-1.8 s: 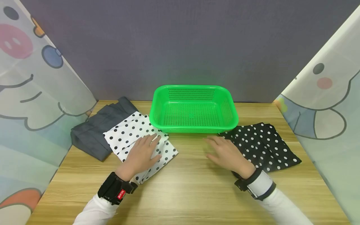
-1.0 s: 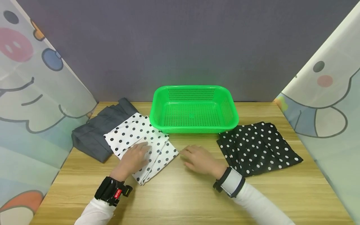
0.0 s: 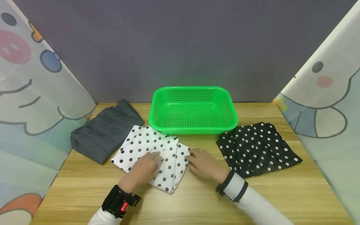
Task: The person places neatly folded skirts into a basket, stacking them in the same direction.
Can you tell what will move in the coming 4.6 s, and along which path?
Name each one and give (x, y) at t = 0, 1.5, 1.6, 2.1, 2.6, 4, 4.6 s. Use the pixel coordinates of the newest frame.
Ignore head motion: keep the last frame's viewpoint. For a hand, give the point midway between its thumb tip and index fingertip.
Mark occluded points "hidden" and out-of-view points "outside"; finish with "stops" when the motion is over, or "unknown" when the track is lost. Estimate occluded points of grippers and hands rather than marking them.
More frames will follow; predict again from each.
white skirt with black polka dots: (152, 157) (181, 162) (182, 162) (182, 166) stops
left hand: (158, 166) (186, 175) (188, 175) (190, 181) (179, 175) (154, 163) (157, 162)
right hand: (186, 164) (214, 160) (215, 160) (215, 161) (212, 161) (206, 159) (204, 162)

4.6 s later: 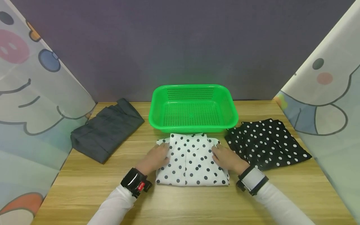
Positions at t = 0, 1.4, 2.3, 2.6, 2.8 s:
white skirt with black polka dots: (192, 160) (196, 158) (195, 132) (194, 127) (193, 123)
left hand: (167, 156) (165, 158) (166, 129) (166, 124) (166, 118)
right hand: (213, 157) (226, 158) (224, 131) (223, 125) (222, 120)

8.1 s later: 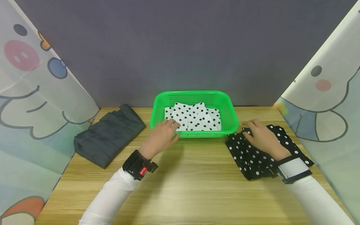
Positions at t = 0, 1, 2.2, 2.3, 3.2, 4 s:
black skirt with white polka dots: (266, 151) (265, 152) (247, 162) (246, 163) (226, 167) (207, 166)
left hand: (178, 131) (182, 152) (208, 168) (211, 170) (204, 175) (184, 171)
right hand: (246, 129) (267, 155) (247, 165) (247, 167) (228, 173) (233, 166)

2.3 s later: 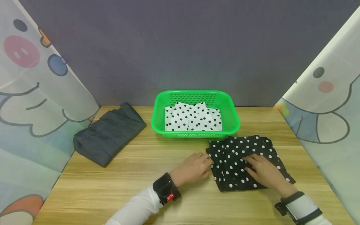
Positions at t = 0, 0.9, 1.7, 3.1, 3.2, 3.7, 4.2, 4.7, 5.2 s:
black skirt with white polka dots: (247, 164) (227, 168) (208, 166) (195, 166) (195, 166) (195, 165) (195, 165) stops
left hand: (212, 171) (205, 175) (185, 171) (170, 162) (170, 162) (171, 163) (172, 165) (171, 165) (168, 167)
right hand: (247, 167) (229, 174) (234, 167) (221, 160) (221, 159) (220, 159) (219, 159) (218, 160) (222, 160)

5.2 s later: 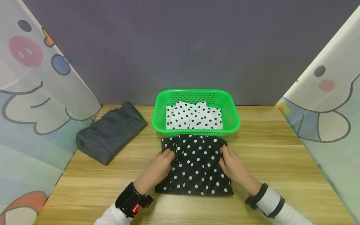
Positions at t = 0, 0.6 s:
black skirt with white polka dots: (195, 166) (196, 153)
left hand: (169, 165) (168, 151)
right hand: (222, 158) (225, 144)

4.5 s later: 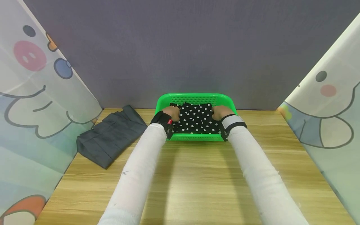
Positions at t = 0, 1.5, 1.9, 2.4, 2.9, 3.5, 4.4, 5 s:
dark gray pleated skirt: (111, 137) (111, 137) (111, 137) (111, 137) (110, 137) (110, 137) (116, 146) (121, 156)
left hand: (177, 119) (175, 136) (165, 146) (139, 142) (116, 137) (115, 140) (117, 154) (120, 166)
right hand: (214, 113) (214, 131) (212, 145) (208, 154) (201, 159) (193, 166) (189, 167) (178, 167)

